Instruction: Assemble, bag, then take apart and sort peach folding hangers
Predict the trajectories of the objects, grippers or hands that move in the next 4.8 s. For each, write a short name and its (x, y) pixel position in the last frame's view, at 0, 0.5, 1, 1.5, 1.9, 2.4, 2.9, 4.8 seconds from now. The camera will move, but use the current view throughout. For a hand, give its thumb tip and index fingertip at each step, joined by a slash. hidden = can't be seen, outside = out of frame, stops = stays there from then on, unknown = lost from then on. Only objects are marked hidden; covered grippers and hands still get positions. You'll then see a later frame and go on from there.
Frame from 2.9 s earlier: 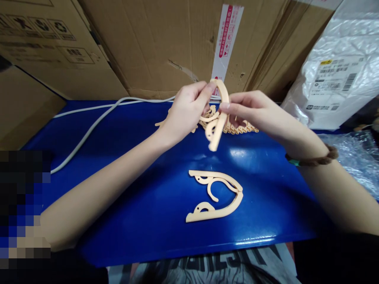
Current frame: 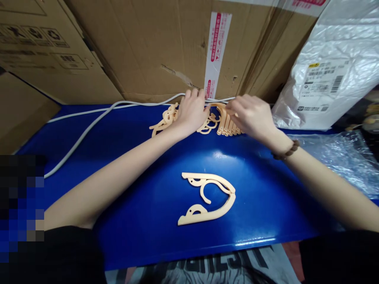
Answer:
peach folding hanger: (220, 196) (220, 196) (225, 189) (230, 177) (224, 167) (243, 169) (262, 178) (201, 123)
peach hanger end piece: hidden hidden hidden hidden hidden (213, 165) (215, 130) hidden
peach hanger hook: (203, 189) (203, 189) (209, 183) (217, 167) (206, 162) (235, 171) (295, 178) hidden
left hand: (209, 106)/(209, 102) (192, 177)/(196, 174) (202, 159)/(203, 164) (215, 152)/(215, 143) (211, 134)/(213, 133) (216, 139)/(214, 149) (212, 133)/(208, 136) (211, 106)/(206, 118)
right hand: (229, 110)/(226, 112) (236, 112)/(232, 114) (233, 122)/(226, 119) (232, 126)/(225, 124) (220, 140)/(219, 130) (230, 143)/(233, 143) (232, 136)/(230, 147) (233, 106)/(240, 103)

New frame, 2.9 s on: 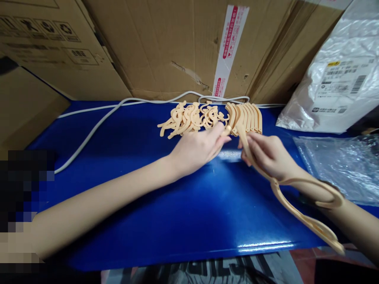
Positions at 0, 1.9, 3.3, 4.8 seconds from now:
peach folding hanger: (276, 183) (212, 124) (206, 115) (229, 110)
peach hanger hook: (317, 185) hidden hidden (203, 97)
left hand: (224, 134)/(218, 137) (224, 106)/(218, 119) unknown
right hand: (245, 138)/(242, 149) (243, 106)/(250, 103) (222, 128)/(219, 126) unknown

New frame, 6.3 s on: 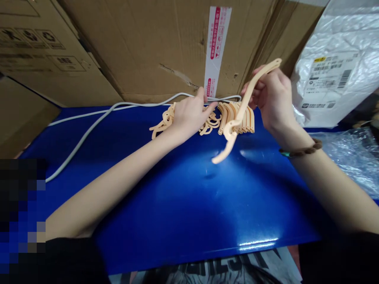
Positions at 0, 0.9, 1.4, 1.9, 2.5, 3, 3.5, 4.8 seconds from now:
peach folding hanger: (247, 99) (227, 111) hidden hidden hidden hidden hidden hidden
left hand: (214, 103)/(209, 105) (207, 100)/(208, 110) (186, 105)/(184, 96) (232, 135)/(227, 118) (229, 132)/(230, 115) (231, 135)/(229, 106) (211, 170)/(206, 135) (205, 179)/(202, 146)
right hand: (255, 75)/(255, 74) (225, 108)/(225, 117) (249, 111)/(244, 109) (245, 120)/(240, 116) (241, 123)/(239, 120) (241, 120)/(240, 105) (213, 157)/(208, 129) (204, 161)/(202, 149)

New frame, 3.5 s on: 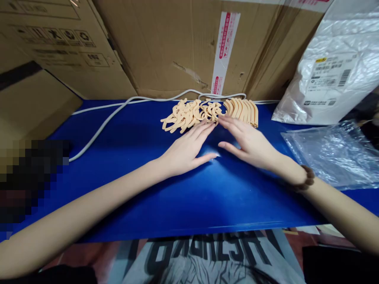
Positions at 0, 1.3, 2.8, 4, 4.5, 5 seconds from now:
left hand: (217, 157)/(213, 126) (210, 166)/(208, 137) (209, 163)/(206, 137) stops
right hand: (219, 145)/(216, 120) (211, 150)/(208, 140) (213, 152)/(207, 140) (213, 122)/(215, 118) (201, 115)/(204, 118) (218, 134)/(220, 135)

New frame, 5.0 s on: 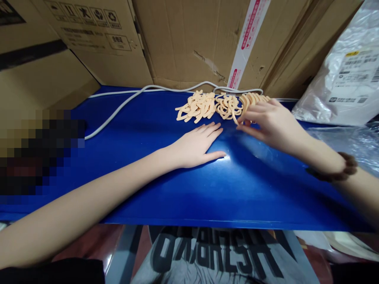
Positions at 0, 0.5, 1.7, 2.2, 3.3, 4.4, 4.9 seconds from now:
peach hanger hook: (236, 118) (241, 140) (232, 145) (231, 146) (231, 149) stops
peach curved hanger arm: hidden hidden hidden hidden hidden (273, 95) (236, 129)
left hand: (226, 155)/(222, 129) (227, 121)/(221, 119) (197, 105)/(184, 103) (231, 158)/(230, 154) (226, 154)/(224, 153) (228, 148)/(237, 141) (218, 124)/(215, 118)
right hand: (239, 124)/(238, 127) (240, 155)/(241, 155) (239, 158)/(239, 160) (239, 157)/(237, 159) (279, 115)/(285, 107) (305, 107)/(302, 101) (256, 141)/(257, 140)

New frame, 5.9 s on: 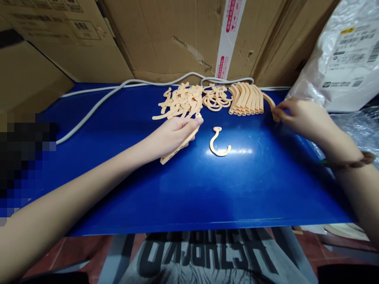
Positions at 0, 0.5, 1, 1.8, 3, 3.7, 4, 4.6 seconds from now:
peach hanger hook: (216, 144) (216, 144) (216, 144) (216, 144) (216, 144) (214, 145) (224, 147) (214, 146)
peach curved hanger arm: (182, 142) (199, 141) (201, 143) (200, 146) (200, 145) (196, 141) (193, 134) (190, 139)
peach curved hanger arm: (271, 105) (275, 108) (279, 106) (230, 138) (237, 130) hidden hidden hidden
left hand: (209, 118)/(191, 136) (212, 142)/(198, 145) (213, 147)/(205, 140) (211, 148)/(199, 145) (206, 147)/(198, 143) (203, 142)/(196, 139) (200, 134)/(198, 129) (215, 139)/(186, 145)
right hand: (273, 111)/(273, 115) (279, 113)/(279, 113) (285, 108)/(288, 100) (230, 136)/(229, 139) (237, 132)/(236, 131) (215, 129)/(217, 136) (217, 127)/(220, 133) (224, 126)/(227, 129)

